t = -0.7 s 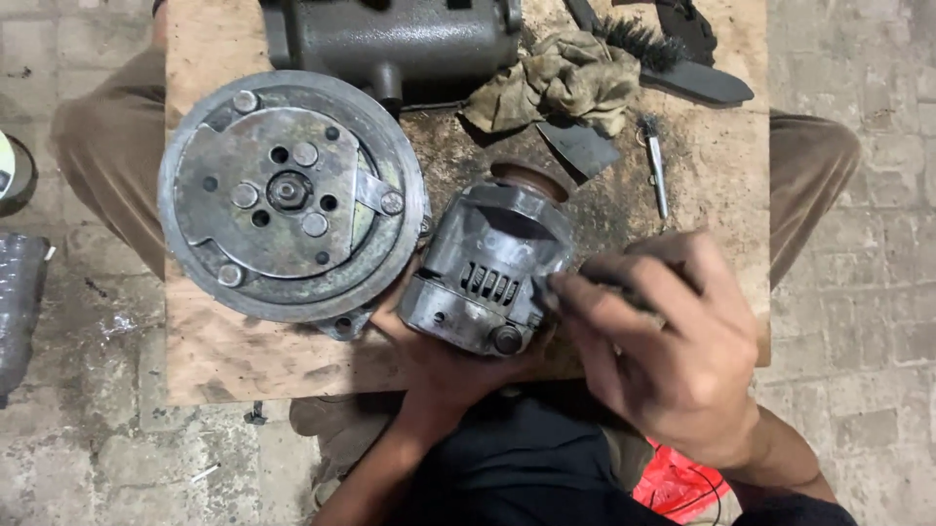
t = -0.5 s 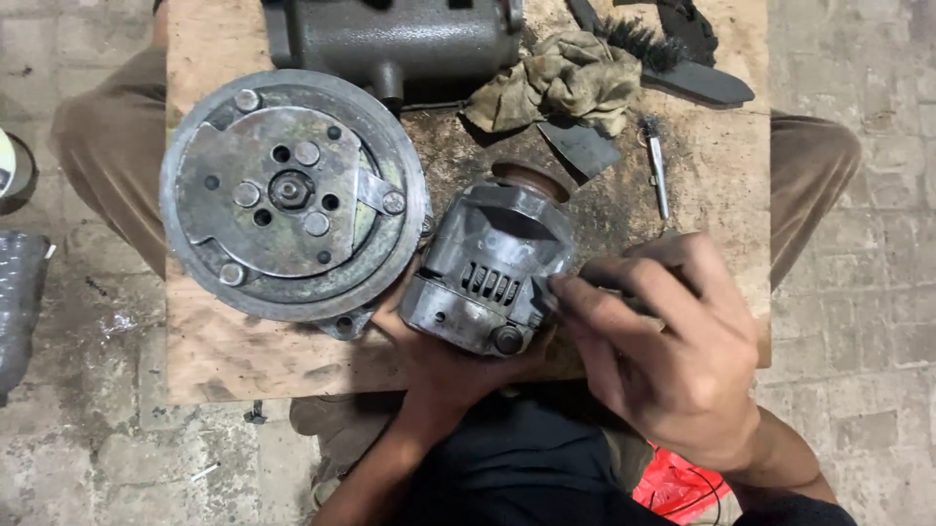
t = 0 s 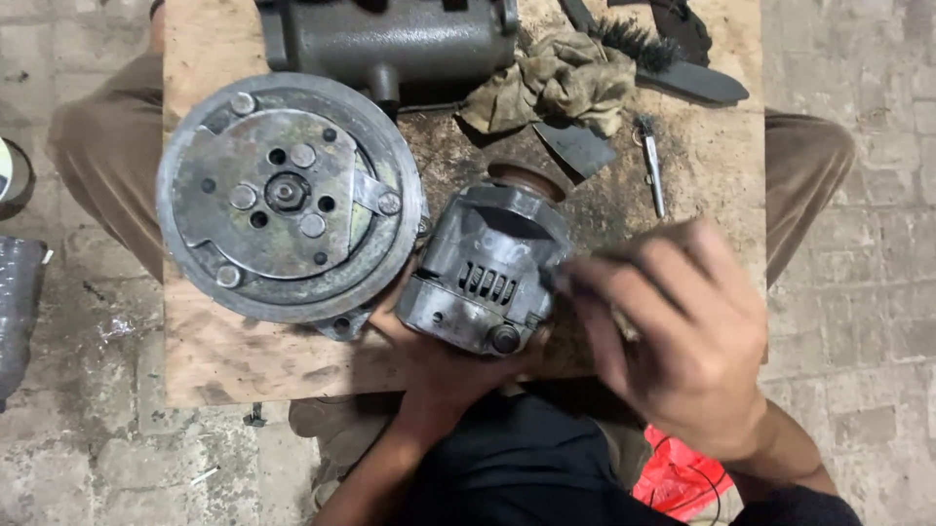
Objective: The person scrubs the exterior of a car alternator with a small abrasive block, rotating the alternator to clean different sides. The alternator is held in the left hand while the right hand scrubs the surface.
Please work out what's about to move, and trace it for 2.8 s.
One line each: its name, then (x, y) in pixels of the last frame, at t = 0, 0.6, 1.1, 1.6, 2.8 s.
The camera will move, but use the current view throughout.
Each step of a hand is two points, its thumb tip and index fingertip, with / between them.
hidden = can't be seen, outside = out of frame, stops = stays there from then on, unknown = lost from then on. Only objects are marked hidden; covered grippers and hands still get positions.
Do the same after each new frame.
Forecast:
small dark abrasive block: (557, 278) (561, 251) (554, 266) (561, 255) (562, 260)
left hand: (537, 345)/(404, 289) (538, 339)/(417, 279) (534, 345)/(404, 288) (541, 342)/(426, 273) (545, 337)/(446, 267)
right hand: (573, 277)/(573, 267) (577, 254)/(581, 271) (558, 256)/(578, 287) (567, 262)/(593, 303) (592, 282)/(593, 284)

